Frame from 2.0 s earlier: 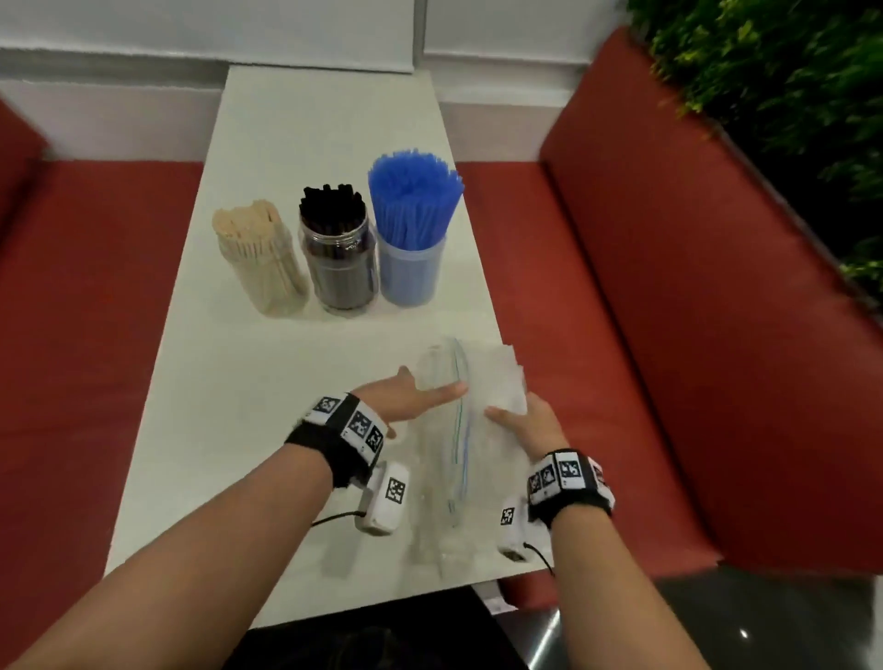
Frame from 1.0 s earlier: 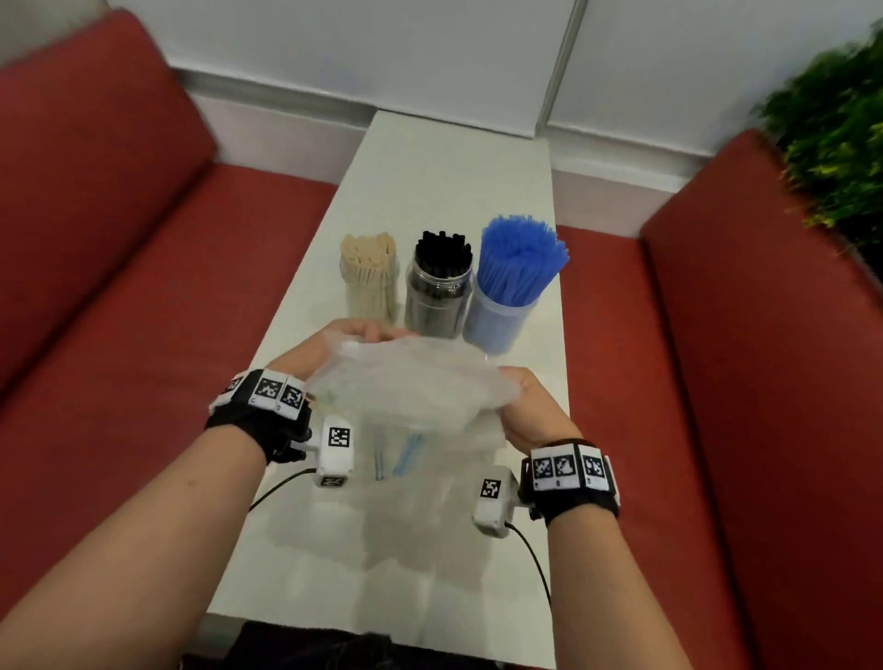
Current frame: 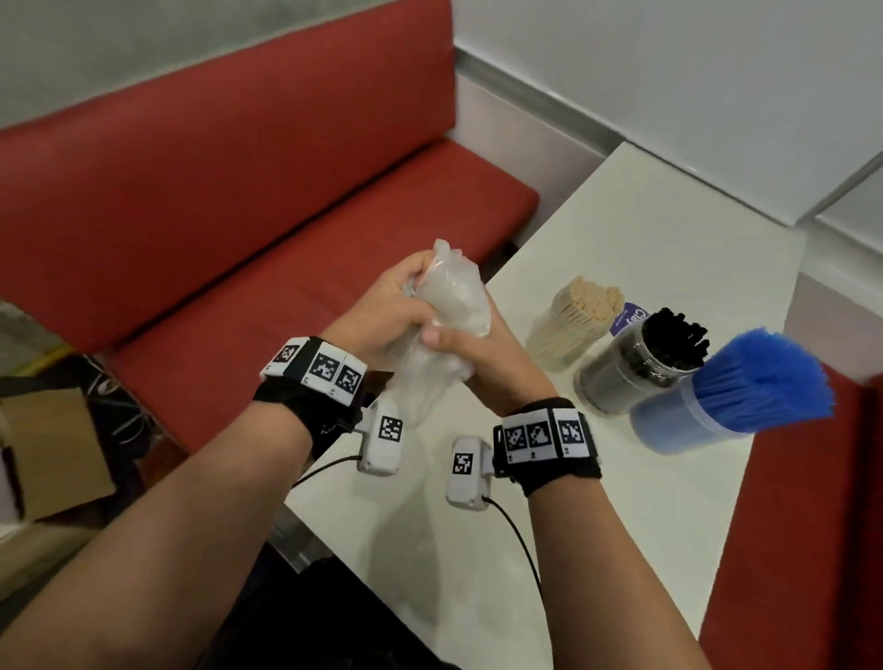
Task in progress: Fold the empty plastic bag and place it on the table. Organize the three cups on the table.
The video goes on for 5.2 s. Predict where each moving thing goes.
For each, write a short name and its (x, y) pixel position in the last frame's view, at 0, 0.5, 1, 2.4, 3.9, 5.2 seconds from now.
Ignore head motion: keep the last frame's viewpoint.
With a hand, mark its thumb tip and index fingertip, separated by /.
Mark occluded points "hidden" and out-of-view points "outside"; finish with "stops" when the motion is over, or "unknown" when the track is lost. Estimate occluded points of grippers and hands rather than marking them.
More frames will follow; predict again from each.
clear plastic zip bag: (441, 321) (309, 298) (321, 355) hidden hidden hidden
clear cup of wooden sticks: (573, 323) (573, 323) (573, 323) (596, 316) (571, 302) (612, 261)
clear cup of black straws: (637, 363) (637, 363) (637, 363) (637, 363) (691, 300) (684, 294)
cup of blue straws: (731, 395) (731, 395) (731, 395) (727, 394) (753, 326) (758, 322)
left hand: (441, 328)/(460, 286) (294, 265)/(316, 259) (321, 355)/(320, 331) (638, 330)/(627, 279) (714, 317)/(730, 260) (605, 273)/(607, 234)
right hand: (418, 335)/(431, 277) (304, 299)/(302, 273) (335, 365)/(317, 341) (659, 425)/(672, 414) (716, 333)/(790, 330) (594, 278)/(632, 254)

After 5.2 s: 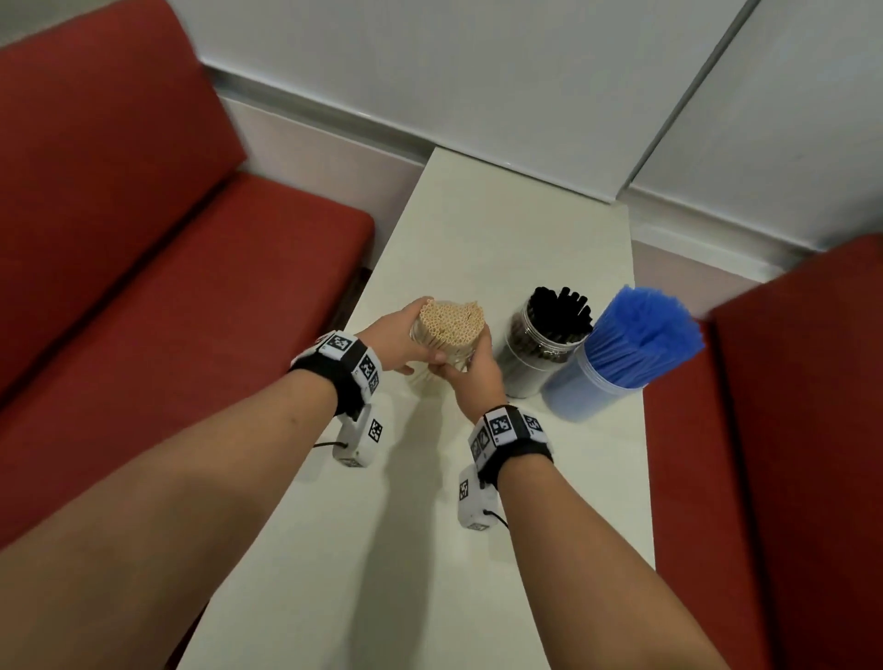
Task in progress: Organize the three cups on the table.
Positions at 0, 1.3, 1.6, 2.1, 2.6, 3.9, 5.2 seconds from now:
cup of blue straws: (618, 355) (618, 355) (628, 350) (654, 380) (653, 384) (661, 376) (641, 354)
left hand: (443, 360)/(433, 301) (606, 434)/(605, 373) (629, 411)/(610, 355) (718, 395)/(657, 322) (710, 368)/(653, 332) (656, 352)/(634, 317) (589, 334)/(544, 289)
right hand: (434, 367)/(469, 320) (609, 403)/(677, 375) (605, 381)/(655, 334) (634, 386)/(684, 339) (630, 407)/(671, 353) (701, 352)/(712, 316) (572, 301)/(580, 269)

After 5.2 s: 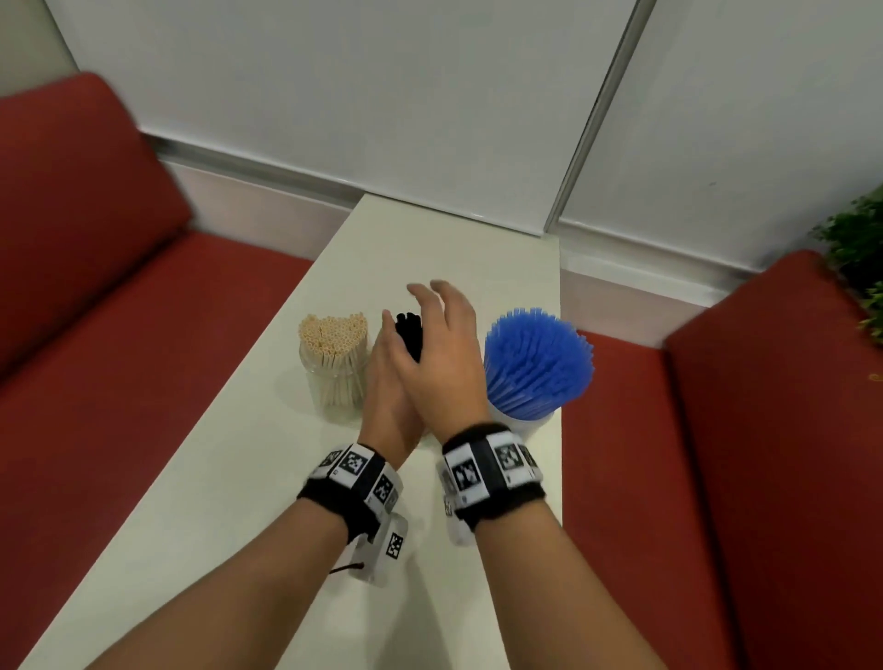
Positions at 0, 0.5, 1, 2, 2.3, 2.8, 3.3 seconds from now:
clear cup of wooden sticks: (335, 366) (335, 366) (335, 366) (337, 356) (341, 352) (341, 338) (333, 363)
left hand: (429, 359)/(398, 316) (430, 350)/(413, 329) (422, 353)/(415, 335) (333, 374)/(285, 329) (343, 362)/(327, 324) (325, 358)/(330, 321) (341, 368)/(328, 328)
right hand: (397, 323)/(411, 290) (396, 313)/(408, 306) (395, 327)/(397, 302) (270, 374)/(361, 318) (285, 323)/(369, 290) (303, 289)/(343, 269) (307, 318)/(328, 302)

